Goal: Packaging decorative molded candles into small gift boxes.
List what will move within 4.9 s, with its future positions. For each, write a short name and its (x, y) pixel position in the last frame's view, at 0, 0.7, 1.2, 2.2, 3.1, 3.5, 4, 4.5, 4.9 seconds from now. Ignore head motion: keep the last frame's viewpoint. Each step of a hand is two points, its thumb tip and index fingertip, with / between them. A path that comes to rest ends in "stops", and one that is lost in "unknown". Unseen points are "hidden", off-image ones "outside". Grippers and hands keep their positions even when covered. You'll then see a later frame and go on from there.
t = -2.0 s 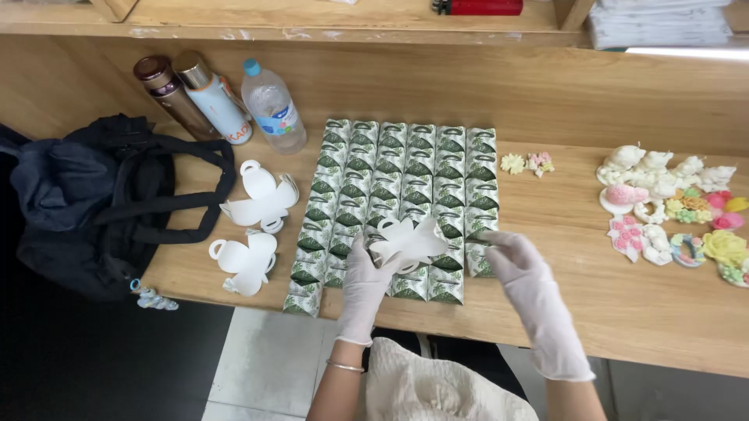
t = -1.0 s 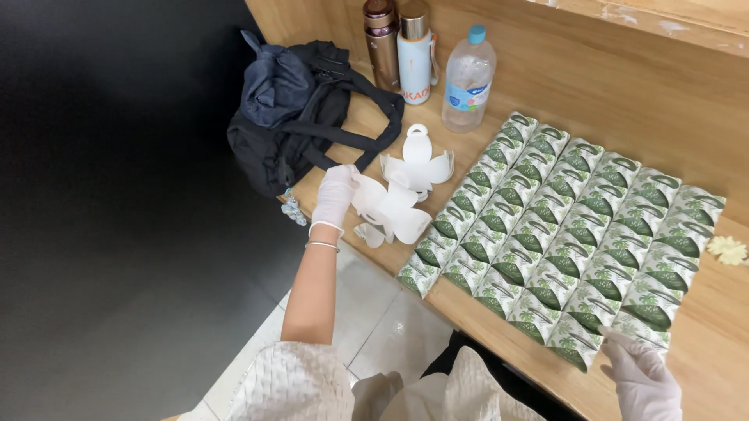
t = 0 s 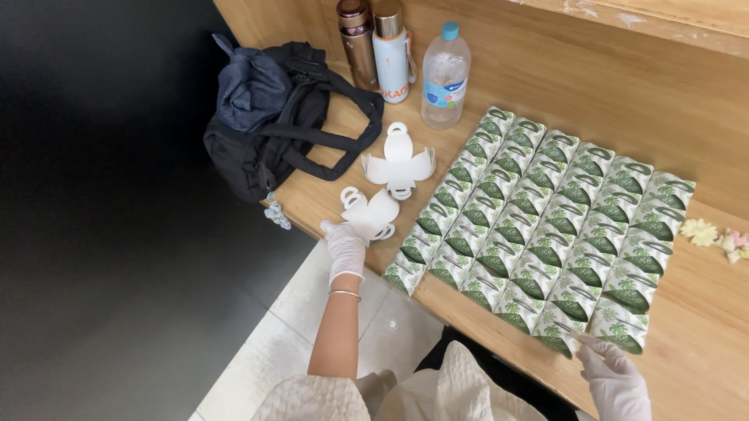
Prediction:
unfolded leaf-print gift box: (370, 215) (398, 225) stops
leaf-print gift box: (557, 331) (557, 331) (580, 349) (658, 309) (703, 278) (709, 283) (671, 290) (642, 266) (630, 265)
left hand: (359, 227)/(337, 225) (460, 251)/(447, 219) (565, 362)/(587, 329) (646, 327)/(671, 289) (654, 281)/(669, 267) (649, 271)/(661, 256) (628, 246)/(623, 219) (635, 273)/(615, 218) (663, 298)/(630, 221)
right hand: (580, 346)/(577, 339) (656, 372)/(652, 365) (591, 372)/(598, 360) (697, 326)/(686, 290) (654, 280)/(737, 276) (660, 288)/outside outside/(694, 264) (658, 283)/(722, 261) (684, 290)/(701, 281)

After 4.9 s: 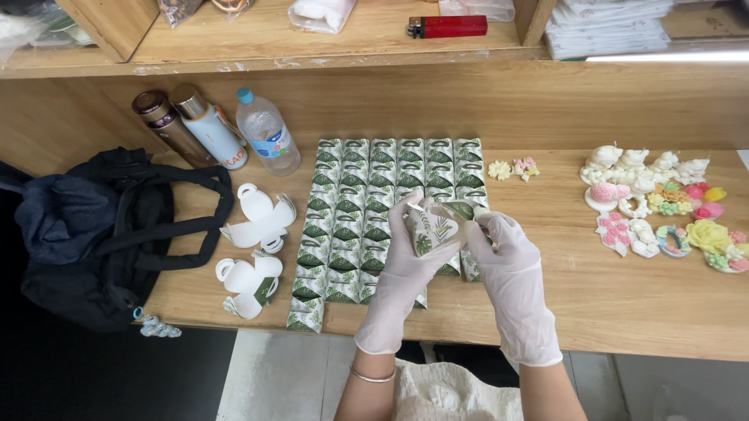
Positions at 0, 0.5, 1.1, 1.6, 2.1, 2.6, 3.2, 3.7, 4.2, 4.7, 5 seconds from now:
leaf-print gift box: (435, 227) (462, 234) (464, 233) (456, 227) (453, 227) (458, 248) (455, 255) (464, 297) (471, 311) stops
small printed plastic bag: hidden hidden hidden hidden (456, 226) (463, 229) (507, 241) (501, 241) (498, 236) (487, 249) (483, 257)
small cream flower candle: hidden hidden hidden hidden (452, 222) (456, 229) (495, 251) (490, 246) (484, 236) hidden hidden
left hand: (459, 243)/(418, 195) (489, 248)/(431, 205) (479, 253)/(429, 206) (419, 230)/(412, 197) (447, 251)/(414, 203) (440, 257)/(412, 213) (446, 262)/(431, 224) (439, 286)/(437, 269) (452, 240)/(438, 206) (490, 264)/(481, 231) (457, 241)/(458, 239)
right hand: (469, 230)/(477, 218) (491, 223)/(490, 207) (514, 215)/(509, 206) (565, 212)/(551, 212) (499, 236)/(499, 223) (463, 249)/(483, 208) (520, 225)/(530, 213) (532, 226)/(525, 220) (522, 231)/(524, 206) (508, 238)/(506, 219) (518, 235)/(503, 222)

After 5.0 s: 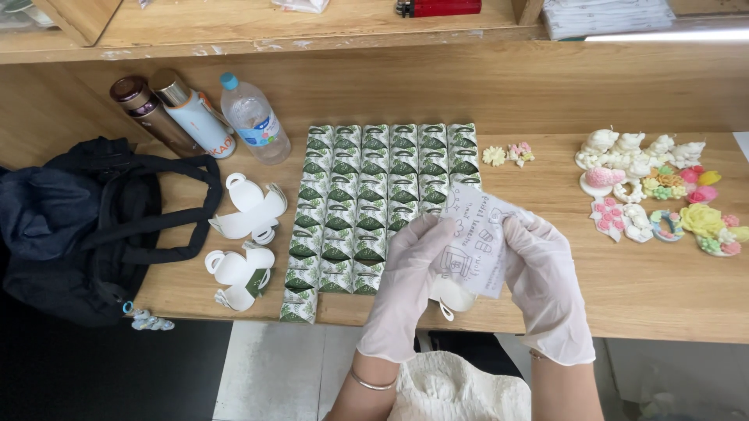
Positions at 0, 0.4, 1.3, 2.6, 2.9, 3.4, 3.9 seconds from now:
small printed plastic bag: (474, 242) (451, 208) (466, 216) (434, 257) (443, 262) (445, 256) (385, 263)
small cream flower candle: hidden hidden hidden (410, 223) (424, 239) (437, 264) (467, 236)
left hand: (447, 226)/(448, 224) (430, 212)/(426, 209) (431, 224)/(420, 200) (450, 290)/(395, 194) (464, 303)/(418, 195) (461, 279)/(422, 197) (382, 248)/(386, 204)
right hand: (508, 218)/(494, 206) (472, 231)/(522, 176) (527, 209)/(520, 205) (467, 259)/(451, 242) (461, 254)/(437, 238) (447, 278)/(436, 257) (477, 237)/(458, 225)

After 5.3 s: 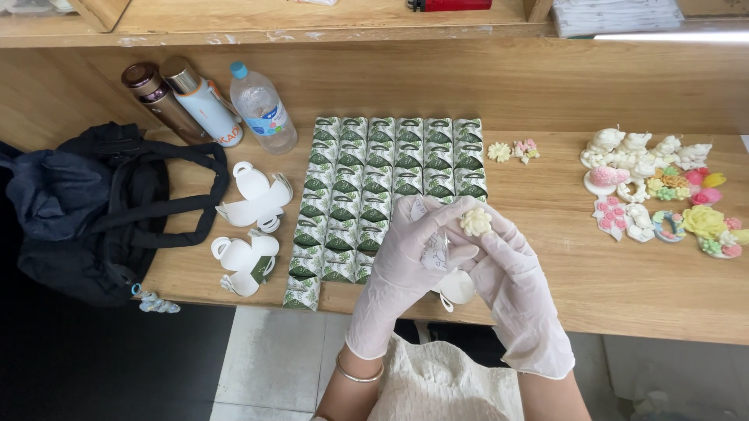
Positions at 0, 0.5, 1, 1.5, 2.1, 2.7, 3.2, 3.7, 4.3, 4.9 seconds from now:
left hand: (471, 255)/(470, 204) (460, 246)/(478, 220) (456, 238)/(472, 211) (462, 244)/(473, 215) (453, 235)/(464, 198) (472, 239)/(471, 211) (463, 225)/(461, 215) (466, 232)/(466, 212) (467, 227)/(473, 212) (464, 232)/(469, 221)
right hand: (487, 232)/(464, 204) (486, 232)/(472, 210) (491, 230)/(467, 219) (514, 219)/(473, 212) (499, 225)/(477, 200) (495, 231)/(477, 202) (484, 238)/(478, 216) (485, 238)/(484, 222) (488, 235)/(488, 215) (496, 231)/(486, 215)

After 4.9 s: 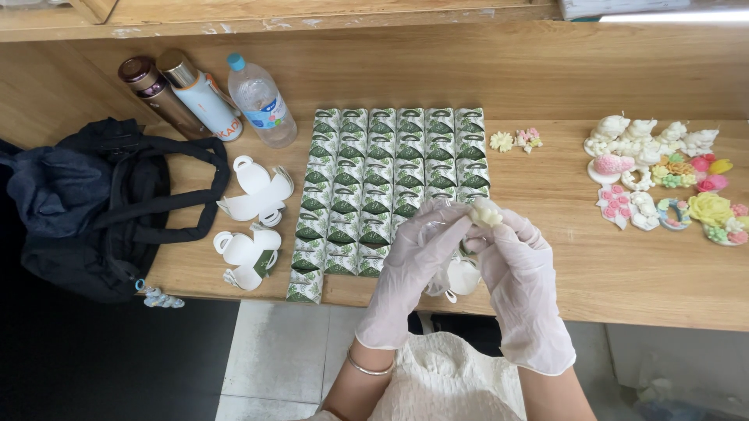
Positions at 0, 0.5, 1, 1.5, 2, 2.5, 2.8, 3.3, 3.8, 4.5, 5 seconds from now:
small printed plastic bag: (434, 227) (440, 226) (437, 226) (429, 229) (423, 221) (439, 226) (454, 230) (408, 255) (374, 276) (497, 233) (460, 235)
small cream flower candle: (486, 214) (480, 224) (481, 216) (479, 220) (476, 216) (490, 209) (547, 188) (561, 154) (555, 145) (546, 132) (546, 132)
left hand: (463, 226)/(469, 215) (484, 240)/(481, 207) (474, 233)/(473, 207) (471, 231)/(468, 216) (462, 221)/(463, 216) (473, 221)/(472, 218) (470, 215)/(476, 211) (429, 244)/(427, 228) (390, 275)/(392, 261) (495, 199)/(489, 161) (429, 197)/(438, 207)
right hand: (496, 225)/(486, 209) (505, 220)/(489, 219) (492, 231)/(486, 213) (482, 235)/(493, 205) (483, 231)/(482, 207) (502, 221)/(493, 207) (555, 197)/(551, 188) (563, 156)/(564, 151) (560, 155)/(563, 150) (512, 200)/(486, 183) (483, 196)/(484, 200)

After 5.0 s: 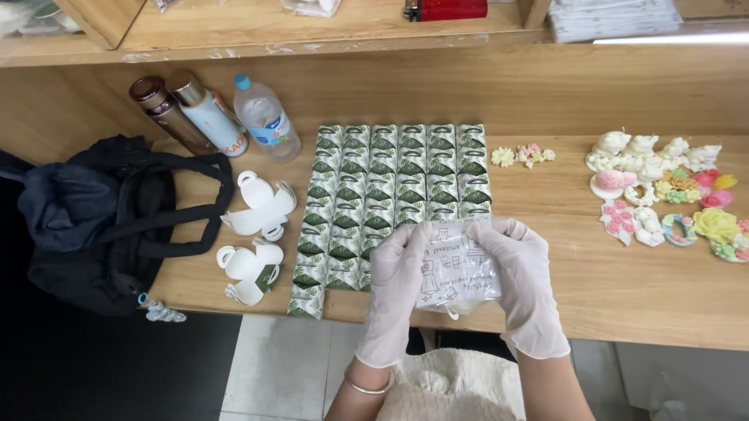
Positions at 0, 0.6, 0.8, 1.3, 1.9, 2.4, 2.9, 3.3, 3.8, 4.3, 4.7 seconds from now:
small printed plastic bag: (456, 264) (459, 270) (457, 269) (452, 310) (436, 244) (454, 266) (451, 269) (461, 274) (621, 18) outside outside
left hand: (426, 228)/(435, 237) (444, 255)/(433, 261) (417, 243)/(420, 250) (465, 257)/(443, 246) (387, 221)/(385, 224) (445, 261)/(431, 220) (461, 269)/(441, 231) (446, 240)/(436, 231) (387, 219)/(396, 206) (386, 230)/(392, 225) (389, 234)/(395, 228)
right hand: (478, 226)/(479, 230) (479, 213)/(475, 217) (524, 207)/(495, 196) (450, 275)/(450, 271) (467, 255)/(471, 221) (475, 266)/(501, 213) (462, 265)/(464, 261) (481, 249)/(480, 243) outside outside outside

